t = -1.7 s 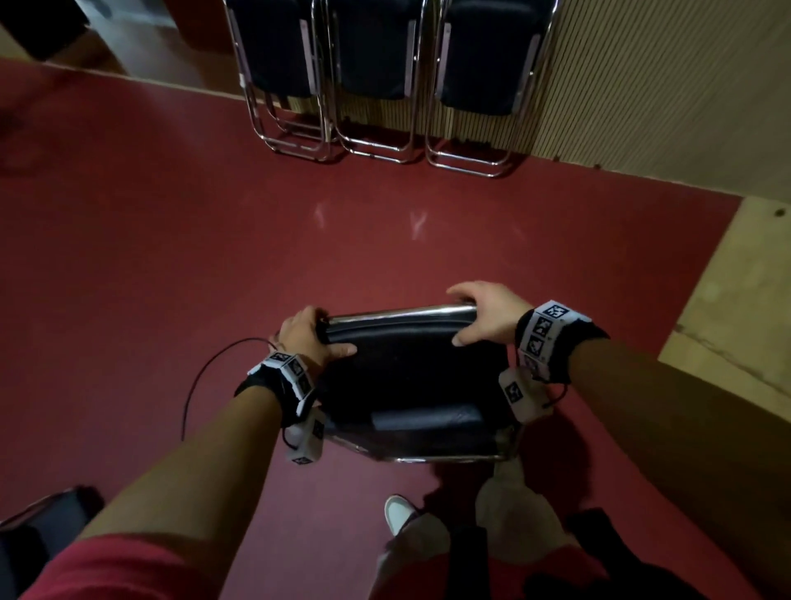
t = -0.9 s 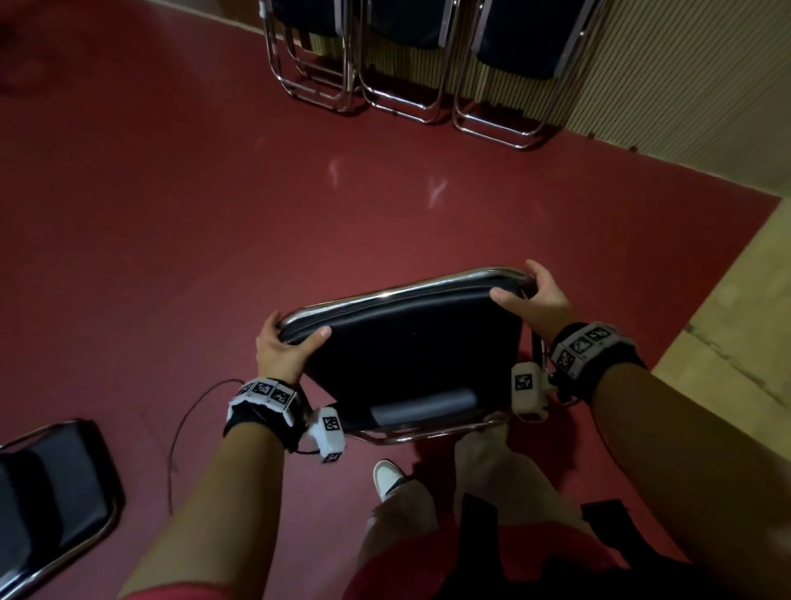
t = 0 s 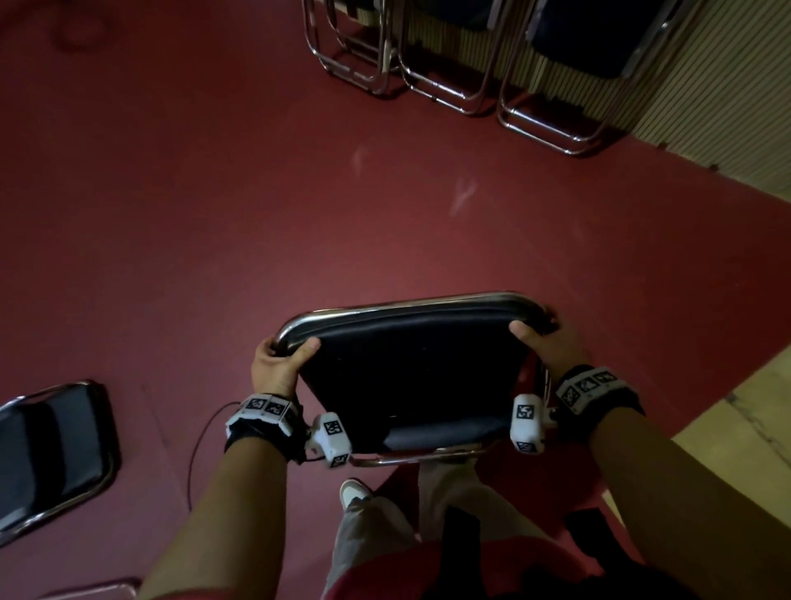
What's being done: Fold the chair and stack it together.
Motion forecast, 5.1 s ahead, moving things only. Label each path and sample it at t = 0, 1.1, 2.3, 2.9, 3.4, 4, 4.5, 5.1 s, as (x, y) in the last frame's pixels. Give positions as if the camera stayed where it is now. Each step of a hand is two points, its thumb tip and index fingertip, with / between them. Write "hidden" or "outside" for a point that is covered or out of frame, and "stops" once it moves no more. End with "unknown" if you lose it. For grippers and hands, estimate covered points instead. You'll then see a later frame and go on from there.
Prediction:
black padded folding chair with chrome frame: (418, 375) (428, 78) outside outside outside outside outside outside
left hand: (317, 337)/(289, 334) outside outside outside outside outside outside outside
right hand: (512, 323)/(527, 313) outside outside outside outside outside outside outside

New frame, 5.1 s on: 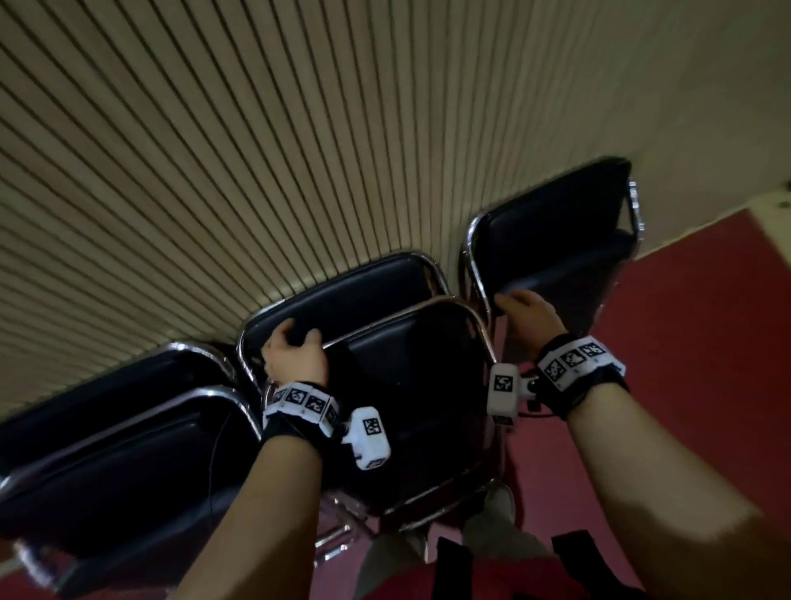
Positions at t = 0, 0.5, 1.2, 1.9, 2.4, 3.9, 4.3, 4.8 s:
left hand: (318, 324)/(299, 318) (566, 343)/(558, 327) unknown
right hand: (494, 297)/(499, 303) outside unknown

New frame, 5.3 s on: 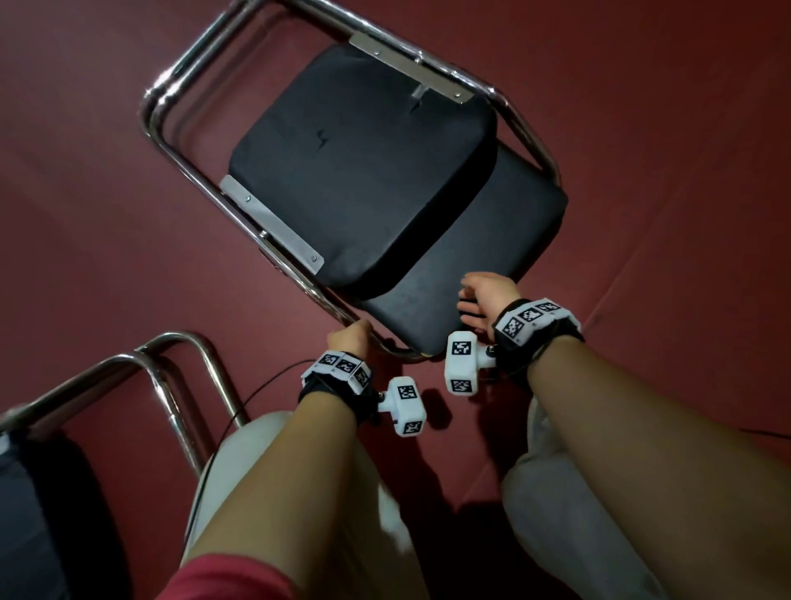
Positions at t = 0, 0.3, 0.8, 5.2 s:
left hand: (370, 328)/(368, 335) (387, 339)/(388, 350) (395, 349)/(401, 351) unknown
right hand: (461, 283)/(458, 280) (476, 307)/(466, 294) (504, 338)/(498, 334) unknown

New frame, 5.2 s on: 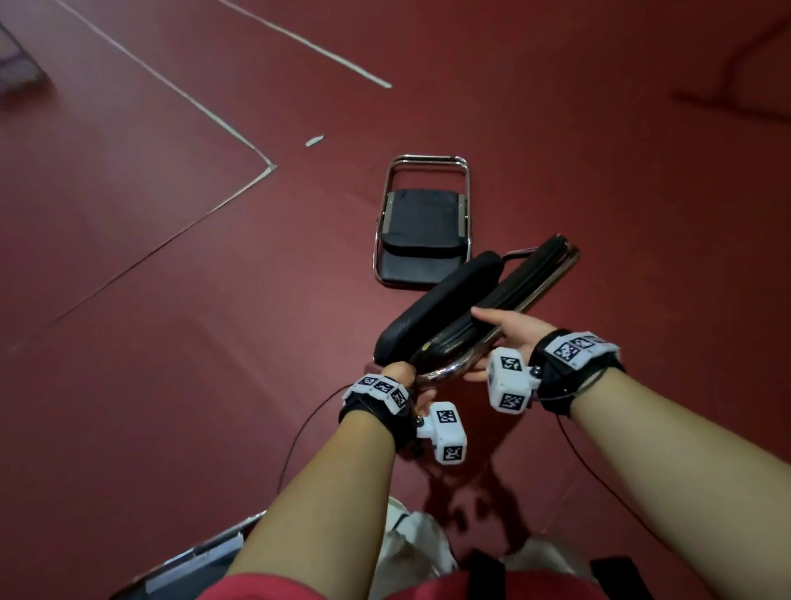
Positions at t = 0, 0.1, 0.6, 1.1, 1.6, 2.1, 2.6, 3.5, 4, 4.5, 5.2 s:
black padded folding chair with chrome frame: (467, 312) (466, 305) (489, 277) (515, 244) (544, 244) (514, 256) (510, 301) (506, 320) (534, 301) (588, 290) outside
left hand: (416, 376)/(413, 374) (417, 366)/(422, 377) (422, 313)/(426, 328) (478, 207)/(481, 207) (559, 189)/(570, 185) (558, 205)/(593, 202) (544, 254)/(583, 238) (541, 243)/(549, 230) (562, 233)/(565, 224) (635, 214)/(646, 196) outside
right hand: (463, 316)/(461, 337) (458, 316)/(455, 334) (494, 278)/(494, 295) (547, 227)/(550, 247) (562, 235)/(579, 244) (549, 262)/(597, 268) (553, 348)/(588, 318) (557, 381)/(596, 424) (592, 371)/(614, 399) (657, 375)/(675, 402) outside

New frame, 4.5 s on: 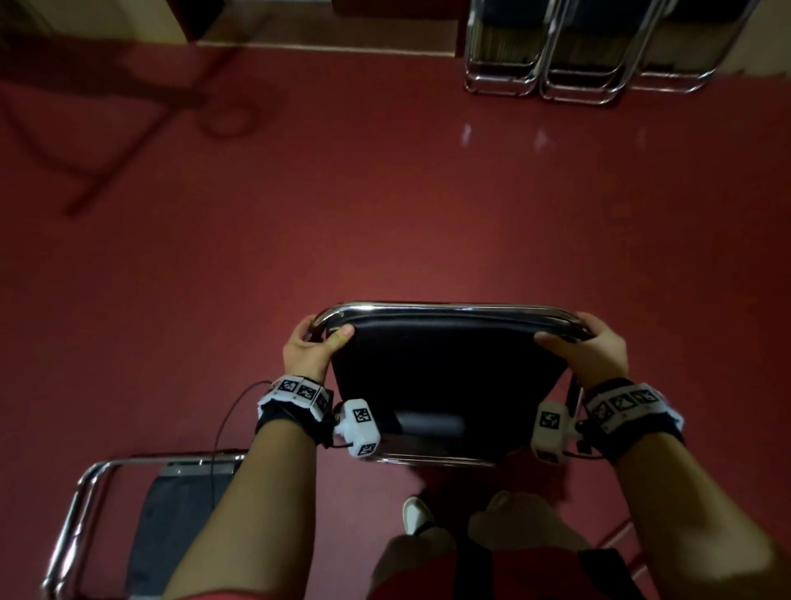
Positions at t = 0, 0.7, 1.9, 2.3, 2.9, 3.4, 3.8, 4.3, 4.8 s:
black padded folding chair with chrome frame: (447, 381) (580, 179) outside outside outside outside outside outside outside
left hand: (352, 325)/(325, 310) (538, 84)/(507, 75) outside outside outside outside outside outside outside
right hand: (539, 334)/(558, 322) (723, 98)/(760, 91) outside outside outside outside outside outside outside

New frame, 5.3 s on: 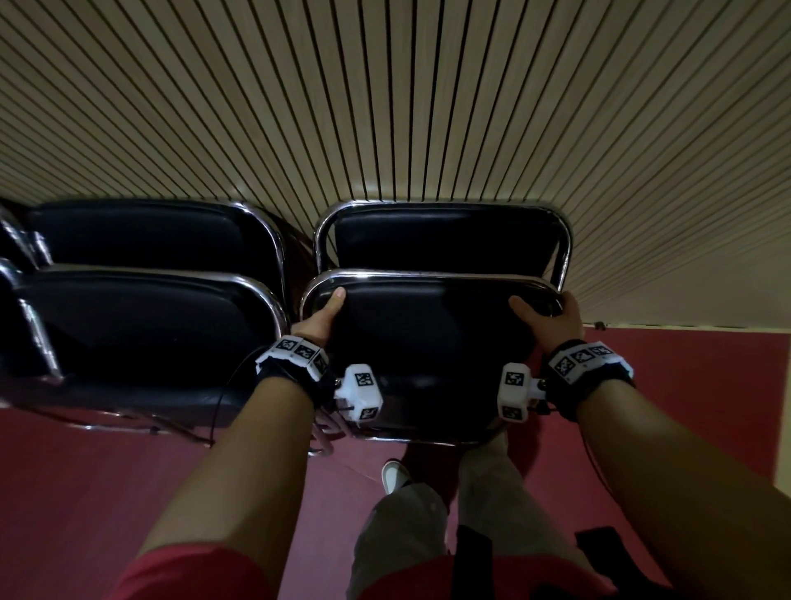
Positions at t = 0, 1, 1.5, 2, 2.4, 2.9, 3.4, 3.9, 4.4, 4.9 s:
left hand: (347, 285)/(341, 314) (329, 460)/(311, 445) outside unknown
right hand: (509, 295)/(550, 295) (479, 347)/(498, 312) outside unknown

